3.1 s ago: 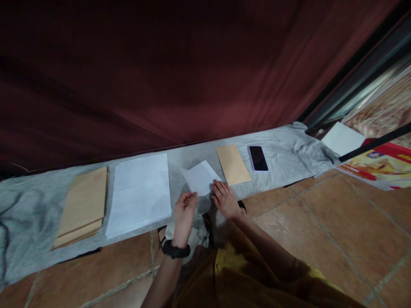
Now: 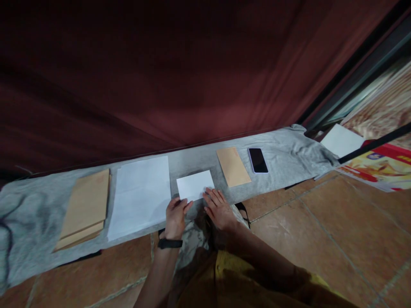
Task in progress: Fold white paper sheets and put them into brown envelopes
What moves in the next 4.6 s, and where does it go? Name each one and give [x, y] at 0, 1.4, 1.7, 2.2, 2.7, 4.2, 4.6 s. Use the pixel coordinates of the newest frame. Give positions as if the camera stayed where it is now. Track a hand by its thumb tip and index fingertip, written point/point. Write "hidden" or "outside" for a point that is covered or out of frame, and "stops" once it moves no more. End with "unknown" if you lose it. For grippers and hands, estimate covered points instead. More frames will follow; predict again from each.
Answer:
left hand: [188, 201]/[181, 201] [198, 212]/[201, 198] [198, 213]/[201, 199] [203, 214]/[200, 199] [199, 216]/[193, 201] [207, 213]/[204, 199] [206, 214]/[202, 199]
right hand: [206, 208]/[202, 196] [202, 208]/[198, 196] [196, 208]/[195, 195] [204, 207]/[204, 193] [209, 205]/[209, 191] [206, 198]/[204, 188] [206, 190]/[205, 181]

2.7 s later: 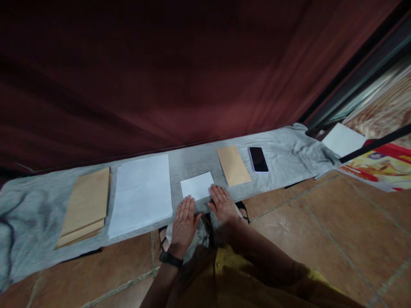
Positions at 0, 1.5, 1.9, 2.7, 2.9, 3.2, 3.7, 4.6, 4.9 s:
left hand: [199, 214]/[193, 199] [208, 212]/[205, 198] [206, 213]/[202, 198] [205, 209]/[203, 196] [205, 212]/[201, 198] [199, 216]/[192, 201] [209, 210]/[206, 196] [212, 207]/[211, 195] [213, 205]/[213, 196]
right hand: [209, 204]/[210, 189] [206, 197]/[204, 187] [206, 189]/[205, 180] [206, 203]/[202, 192] [206, 206]/[203, 194] [210, 206]/[206, 194] [213, 205]/[209, 194] [208, 187]/[206, 180] [208, 185]/[205, 178]

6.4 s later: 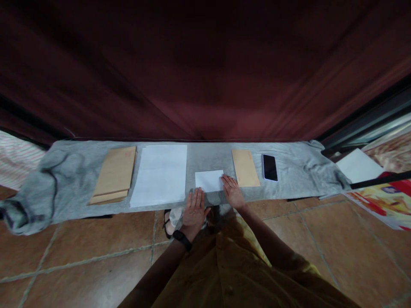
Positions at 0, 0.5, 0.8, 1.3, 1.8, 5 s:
folded white paper sheet: [209, 181] [210, 180] [210, 181] [210, 180] [211, 180] [221, 188]
left hand: [208, 207]/[204, 192] [221, 205]/[218, 189] [214, 203]/[218, 191] [206, 204]/[201, 191] [201, 188]/[198, 183] [111, 186]/[113, 185]
right hand: [225, 187]/[221, 178] [224, 188]/[221, 178] [216, 197]/[214, 185] [222, 197]/[220, 186] [223, 197]/[222, 186] [226, 192]/[226, 193]

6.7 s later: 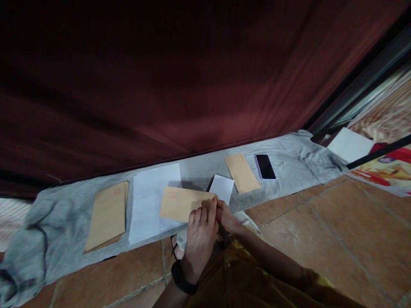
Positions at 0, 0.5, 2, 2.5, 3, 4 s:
brown envelope: [187, 206] [195, 223] [196, 237] [201, 237] [194, 234] [182, 222]
left hand: [211, 221]/[215, 199] [197, 238]/[201, 209] [193, 249]/[209, 218] [196, 252]/[216, 226] [191, 250]/[204, 217] [182, 235]/[182, 208]
right hand: [206, 206]/[205, 208] [211, 217]/[210, 216] unknown

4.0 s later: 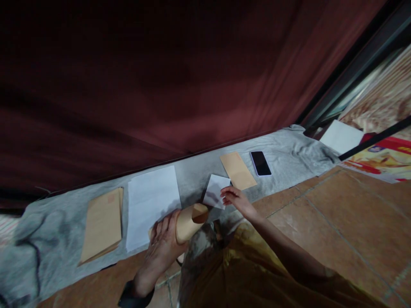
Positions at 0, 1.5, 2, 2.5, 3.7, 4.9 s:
folded white paper sheet: [217, 191] [216, 191] [215, 196] [216, 196] [215, 201] hidden
left hand: [180, 239]/[179, 212] [189, 238]/[179, 213] [186, 232]/[177, 208] [187, 235]/[179, 208] [189, 239]/[182, 210] [189, 239]/[186, 207]
right hand: [222, 195]/[220, 195] [215, 201]/[217, 203] [215, 206]/[216, 209] [216, 208]/[218, 209] [225, 209]/[225, 213] unknown

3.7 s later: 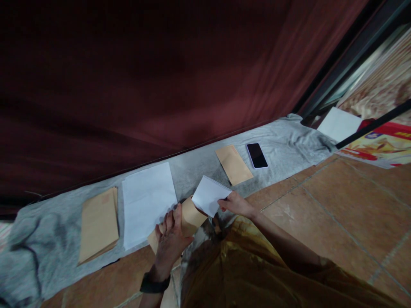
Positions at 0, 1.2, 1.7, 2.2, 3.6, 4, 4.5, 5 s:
brown envelope: [177, 225] [173, 230] [174, 215] [178, 214] [182, 212] [184, 205] stops
left hand: [186, 234]/[178, 206] [186, 235]/[181, 204] [181, 221]/[185, 195] [185, 224]/[187, 195] [191, 225]/[191, 196] [193, 218]/[194, 190] stops

